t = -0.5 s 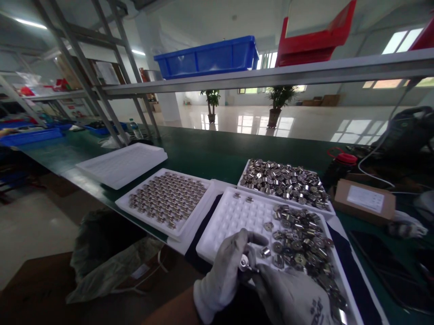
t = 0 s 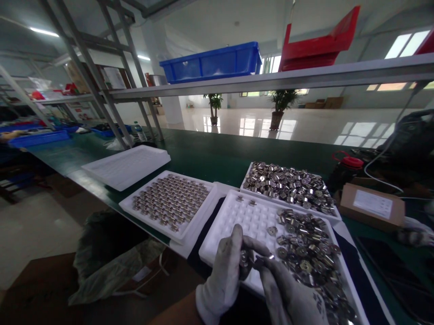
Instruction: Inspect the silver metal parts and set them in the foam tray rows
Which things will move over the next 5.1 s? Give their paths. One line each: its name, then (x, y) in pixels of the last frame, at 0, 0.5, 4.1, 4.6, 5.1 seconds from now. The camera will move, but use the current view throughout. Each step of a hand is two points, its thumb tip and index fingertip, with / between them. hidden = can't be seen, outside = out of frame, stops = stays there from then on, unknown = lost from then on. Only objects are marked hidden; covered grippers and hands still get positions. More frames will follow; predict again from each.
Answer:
thin flat metal tool: (260, 260) hidden (262, 286) (256, 284) (251, 283)
silver metal part: (252, 202) (252, 202) (249, 277) (247, 274) (242, 266)
left hand: (238, 227)/(263, 251) (227, 229)/(248, 244) (242, 237)/(277, 262) (231, 237)/(262, 267) (229, 236)/(258, 255)

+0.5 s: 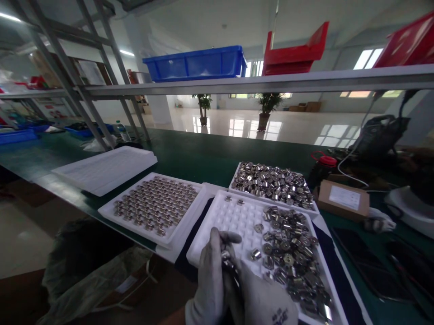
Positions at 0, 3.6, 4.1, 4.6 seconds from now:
thin flat metal tool: hidden (247, 283) (242, 282) (237, 281)
silver metal part: (241, 201) (234, 276) (233, 272) (229, 265)
left hand: (214, 229)/(235, 243) (228, 236)/(262, 258) (217, 237)/(248, 264) (216, 236)/(244, 252)

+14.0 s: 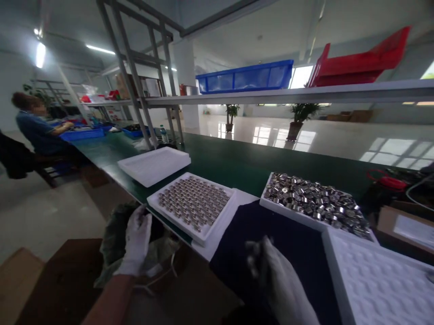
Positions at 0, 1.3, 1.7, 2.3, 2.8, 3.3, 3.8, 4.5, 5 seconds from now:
white foam tray with rows of metal parts: (193, 201) hidden (281, 252) (282, 252) (276, 270) stops
thin flat metal tool: (262, 266) hidden (325, 304) (384, 319) hidden hidden hidden outside outside
silver metal part: hidden hidden hidden (315, 308) (315, 308) (318, 308) outside outside outside

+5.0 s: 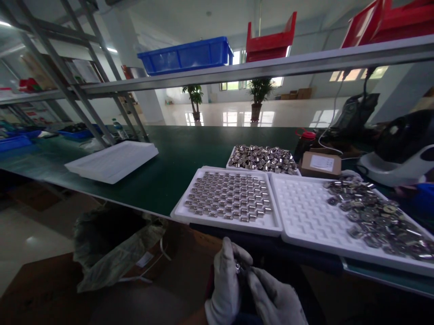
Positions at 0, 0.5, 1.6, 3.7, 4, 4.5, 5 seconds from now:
thin flat metal tool: (248, 270) (251, 265) (239, 285) (245, 263) (246, 280) (249, 257) (238, 284)
silver metal part: (239, 268) (239, 258) (235, 265) (295, 209) stops
left hand: (229, 239)/(247, 261) (229, 237)/(243, 236) (219, 238)/(242, 262) (225, 233)/(244, 254) (228, 231)/(244, 234) (230, 226)/(256, 246) (217, 236)/(241, 258)
right hand: (247, 273)/(237, 272) (248, 275)/(244, 263) (243, 280)/(232, 268) (248, 274)/(239, 260) (248, 271)/(241, 257) (251, 261)/(241, 252) (243, 280)/(232, 266)

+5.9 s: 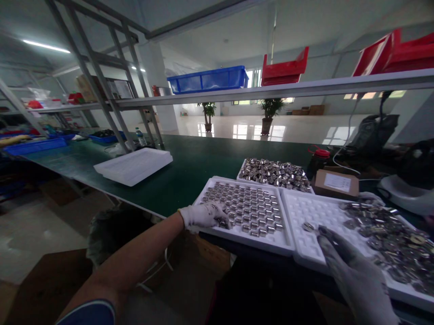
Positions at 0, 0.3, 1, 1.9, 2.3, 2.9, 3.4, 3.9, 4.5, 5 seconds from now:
thin flat metal tool: hidden hidden hidden (265, 288) (260, 273) hidden hidden hidden (257, 273) (249, 297)
silver metal part: (223, 221) (225, 208) (254, 278) (259, 279) (248, 272) (238, 274) (327, 222) (323, 224) stops
silver metal part: hidden hidden hidden hidden hidden hidden hidden (229, 214) (246, 272) (246, 281)
left hand: (219, 226)/(230, 232) (225, 215)/(229, 211) (244, 240)/(268, 276) (251, 253)/(263, 247) (238, 239)/(263, 261) (229, 246)/(250, 261) (229, 226)/(237, 222) (235, 225)/(241, 211) (240, 237)/(258, 263) (235, 240)/(255, 263)
right hand: (321, 239)/(319, 231) (299, 261)/(296, 249) unknown

